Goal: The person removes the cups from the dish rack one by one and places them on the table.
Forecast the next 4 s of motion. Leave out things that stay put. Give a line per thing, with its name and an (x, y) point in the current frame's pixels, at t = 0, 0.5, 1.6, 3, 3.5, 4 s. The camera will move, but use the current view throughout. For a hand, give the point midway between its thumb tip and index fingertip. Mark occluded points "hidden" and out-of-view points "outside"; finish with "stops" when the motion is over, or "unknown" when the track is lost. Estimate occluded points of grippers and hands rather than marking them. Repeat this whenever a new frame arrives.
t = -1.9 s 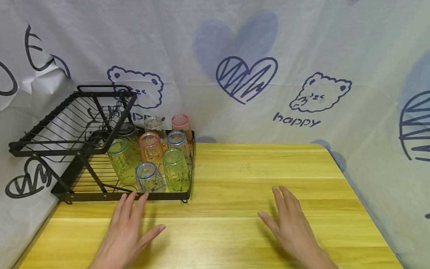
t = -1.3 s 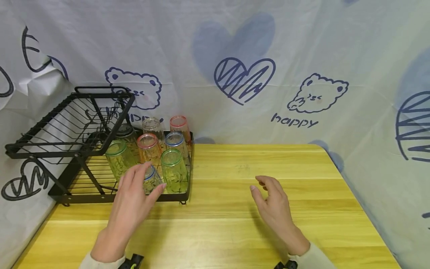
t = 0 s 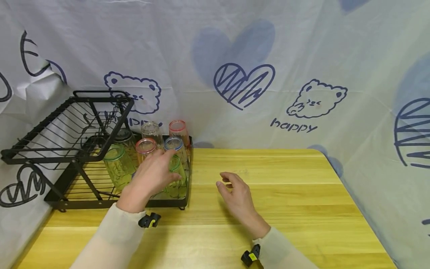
green translucent cup: (175, 174) (175, 164) (212, 173) (228, 178) (245, 176) (266, 168)
left hand: (179, 162) (175, 151) (193, 169) (210, 177) (196, 184) (193, 184)
right hand: (217, 176) (216, 170) (237, 156) (242, 165) (254, 164) (266, 156)

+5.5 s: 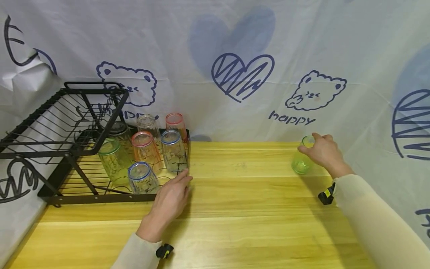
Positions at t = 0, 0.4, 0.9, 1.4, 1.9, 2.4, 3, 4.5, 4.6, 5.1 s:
tall blue translucent cup: (174, 151) (174, 151) (174, 151) (174, 151) (174, 151) (177, 147) (177, 148) (178, 145) (181, 145) (187, 153)

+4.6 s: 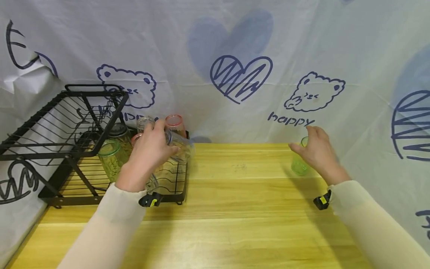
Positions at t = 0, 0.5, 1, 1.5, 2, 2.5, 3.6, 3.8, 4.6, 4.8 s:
tall blue translucent cup: (179, 146) (186, 155) (196, 160) (207, 169) (218, 176) (221, 178) (234, 169) (244, 161) (274, 154) (276, 155)
left hand: (174, 136) (178, 148) (186, 155) (195, 165) (204, 172) (207, 175) (199, 174) (194, 179) (188, 181) (188, 181)
right hand: (293, 134) (278, 139) (264, 146) (246, 154) (238, 161) (236, 164) (246, 157) (252, 150) (268, 143) (270, 143)

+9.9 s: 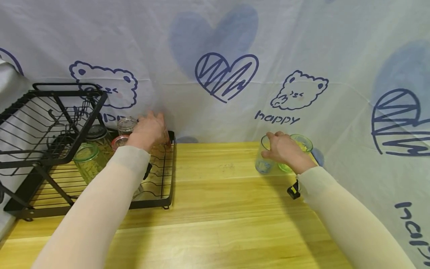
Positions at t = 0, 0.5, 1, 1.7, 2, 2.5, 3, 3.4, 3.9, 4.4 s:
pink translucent cup: (163, 137) (160, 139) (160, 138) (166, 137) (175, 146) (188, 163) (195, 176) (201, 179) (204, 178) (219, 162)
left hand: (164, 130) (162, 129) (160, 127) (161, 132) (168, 143) (178, 159) (182, 174) (188, 176) (188, 175) (179, 176)
right hand: (262, 142) (261, 141) (260, 140) (245, 140) (236, 148) (226, 156) (216, 167) (215, 169) (217, 170) (222, 154)

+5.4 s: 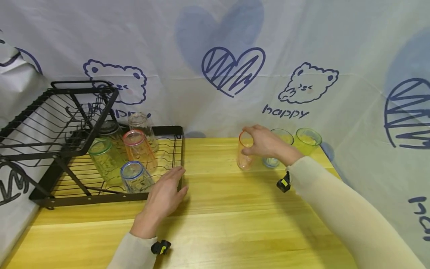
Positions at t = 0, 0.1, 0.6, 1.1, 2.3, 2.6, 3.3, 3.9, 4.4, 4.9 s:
short blue-rimmed clear cup: (136, 178) (136, 178) (136, 178) (136, 178) (136, 178) (136, 178) (141, 177) (144, 177) (144, 178) (144, 172)

